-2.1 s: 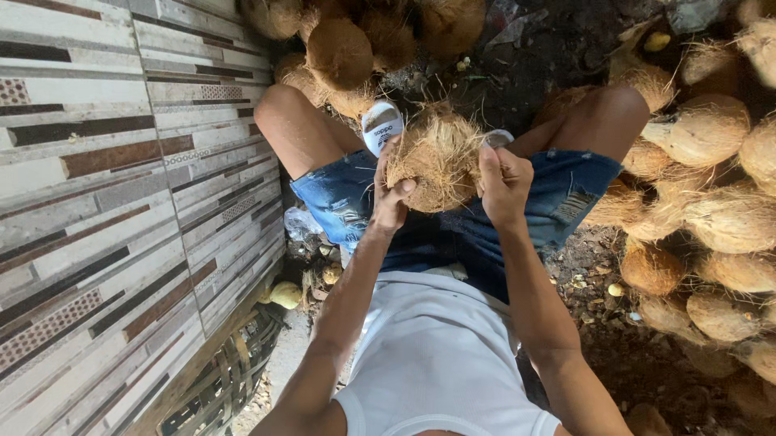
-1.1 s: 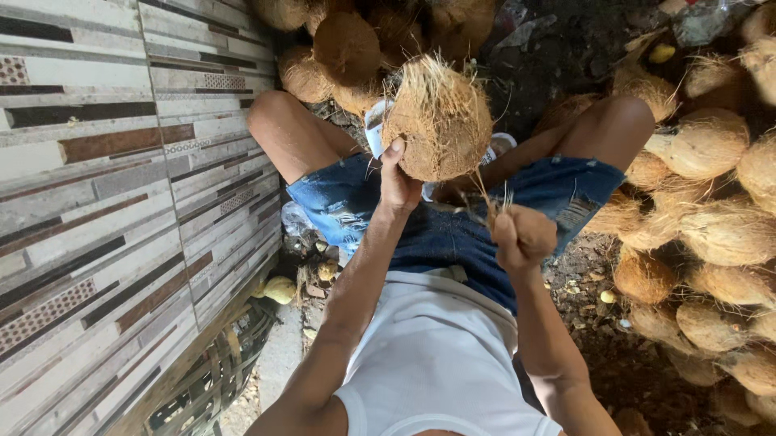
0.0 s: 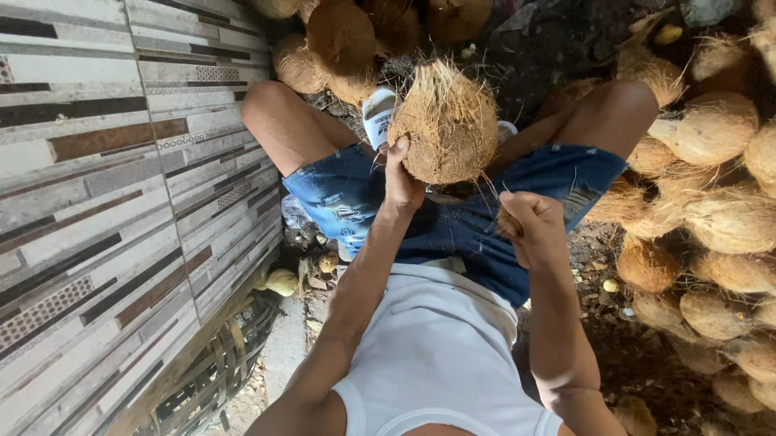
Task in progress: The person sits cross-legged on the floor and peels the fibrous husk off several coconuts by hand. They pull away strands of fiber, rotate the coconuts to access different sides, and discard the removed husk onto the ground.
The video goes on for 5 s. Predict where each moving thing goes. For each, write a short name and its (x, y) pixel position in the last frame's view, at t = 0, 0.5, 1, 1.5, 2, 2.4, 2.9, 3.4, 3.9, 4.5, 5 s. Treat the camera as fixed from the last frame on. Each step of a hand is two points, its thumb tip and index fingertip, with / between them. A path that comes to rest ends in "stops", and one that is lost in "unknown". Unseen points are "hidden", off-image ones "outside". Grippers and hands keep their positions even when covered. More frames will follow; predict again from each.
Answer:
fibrous brown coconut: (444, 128) (413, 133) (435, 148) (432, 146) (432, 145) (423, 136) (420, 142) (428, 145) (425, 144) (432, 156) (428, 143)
clump of husk fibers: (508, 222) (503, 175) (497, 121) (499, 130) (502, 137) hidden hidden hidden hidden (517, 99) (502, 119)
left hand: (402, 140)/(405, 122) (386, 148)/(381, 114) (411, 157)/(387, 120) (404, 165)/(397, 124) (407, 162)/(390, 121) (383, 152)/(394, 127) (388, 164)/(390, 132) (400, 149)/(381, 124) (401, 153)/(387, 127) (402, 171)/(401, 135) (406, 151)/(397, 125)
right hand: (510, 196)/(522, 236) (495, 143)/(488, 147) (470, 110)/(476, 121) (474, 138)/(472, 146) (472, 134)/(485, 150) (472, 130)/(473, 157) (492, 127)/(498, 119) (478, 120)/(481, 106) (454, 140)/(459, 128) (513, 89)/(512, 87) (459, 127)/(470, 125)

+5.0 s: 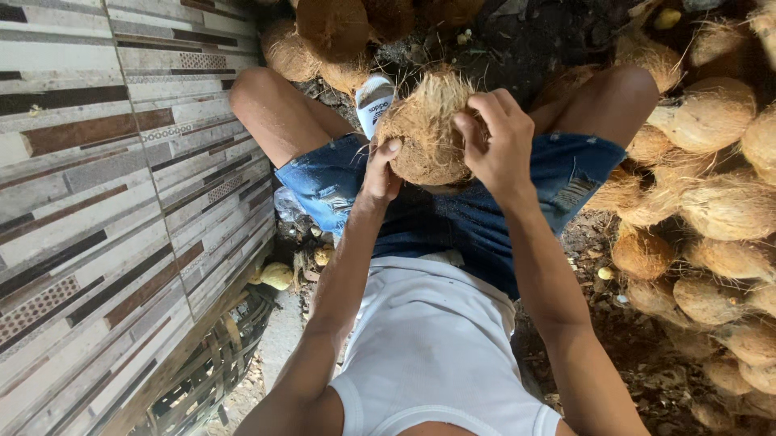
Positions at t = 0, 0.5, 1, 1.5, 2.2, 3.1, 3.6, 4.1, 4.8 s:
fibrous brown coconut: (426, 134) (427, 138) (426, 135) (422, 134) (420, 128) (421, 130) (404, 127) (425, 136) (430, 138)
clump of husk fibers: (502, 109) (488, 127) (475, 107) (483, 116) (508, 105) (497, 107) (631, 87) (473, 116) (589, 62)
left hand: (403, 142)/(393, 115) (399, 147)/(392, 118) (400, 155)/(395, 111) (395, 152)/(395, 116) (392, 145)/(378, 114) (392, 146)/(384, 112) (370, 147)/(379, 115) (395, 152)/(393, 111) (399, 155)/(401, 123)
right hand: (458, 118)/(469, 115) (470, 113)/(466, 122) (446, 100)/(469, 100) (503, 99)/(492, 105) (492, 97)/(502, 85) (482, 99)/(478, 98) (612, 97)/(638, 82) (446, 122)/(468, 109) (597, 54)/(606, 47)

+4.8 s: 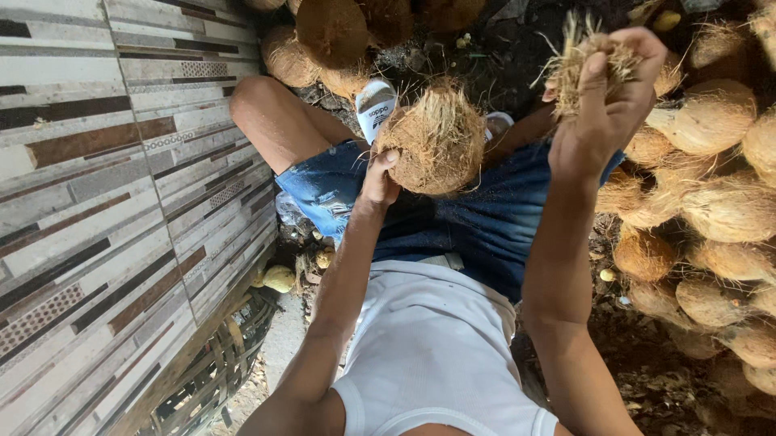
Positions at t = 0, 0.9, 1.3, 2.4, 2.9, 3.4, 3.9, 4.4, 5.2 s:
clump of husk fibers: (584, 70) (481, 120) (488, 121) (507, 124) (494, 117) (491, 109) (603, 89) (486, 89) (496, 99)
left hand: (398, 160)/(400, 128) (397, 154)/(387, 123) (402, 160)/(400, 125) (410, 149)/(400, 112) (405, 150)/(392, 104) (389, 148)/(384, 118) (379, 154)/(394, 123) (386, 151)/(390, 121) (399, 158)/(401, 123)
right hand: (592, 62)/(601, 55) (469, 128)/(476, 112) (482, 107)/(479, 91) (523, 124)/(504, 101) (463, 133)/(487, 108) (485, 118)/(482, 119) (594, 100)/(592, 82) (487, 114)/(478, 104) (508, 96)/(502, 112)

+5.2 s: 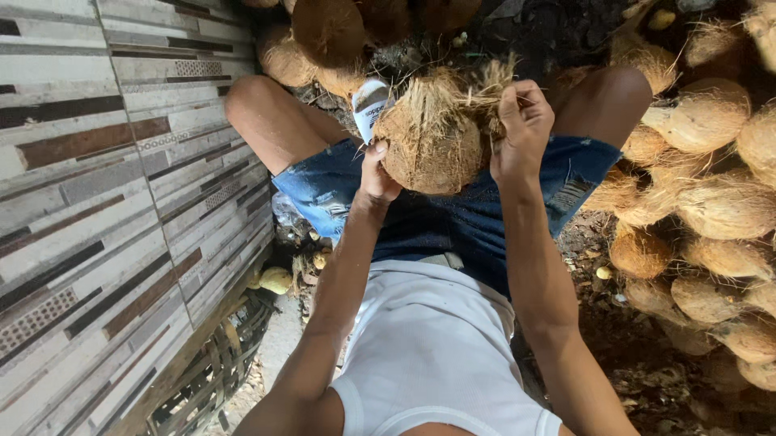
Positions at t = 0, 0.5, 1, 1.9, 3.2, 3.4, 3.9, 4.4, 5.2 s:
fibrous brown coconut: (428, 139) (409, 131) (412, 131) (412, 138) (433, 114) (433, 127) (439, 144) (439, 141) (426, 142)
clump of husk fibers: (496, 97) (629, 67) (501, 57) outside hidden hidden hidden hidden hidden
left hand: (398, 156)/(399, 121) (370, 150)/(390, 123) (379, 149)/(386, 112) (382, 151)/(393, 128) (396, 133)/(403, 103) (392, 145)/(406, 117) (397, 148)/(406, 124) (390, 144)/(399, 117) (386, 157)/(398, 120)
right hand: (508, 94)/(502, 110) (653, 76)/(640, 86) (498, 56)/(504, 50) outside (493, 109)/(497, 101) (499, 99)/(491, 93) (481, 114)/(481, 122) (569, 101)/(566, 105) (500, 106)/(487, 103)

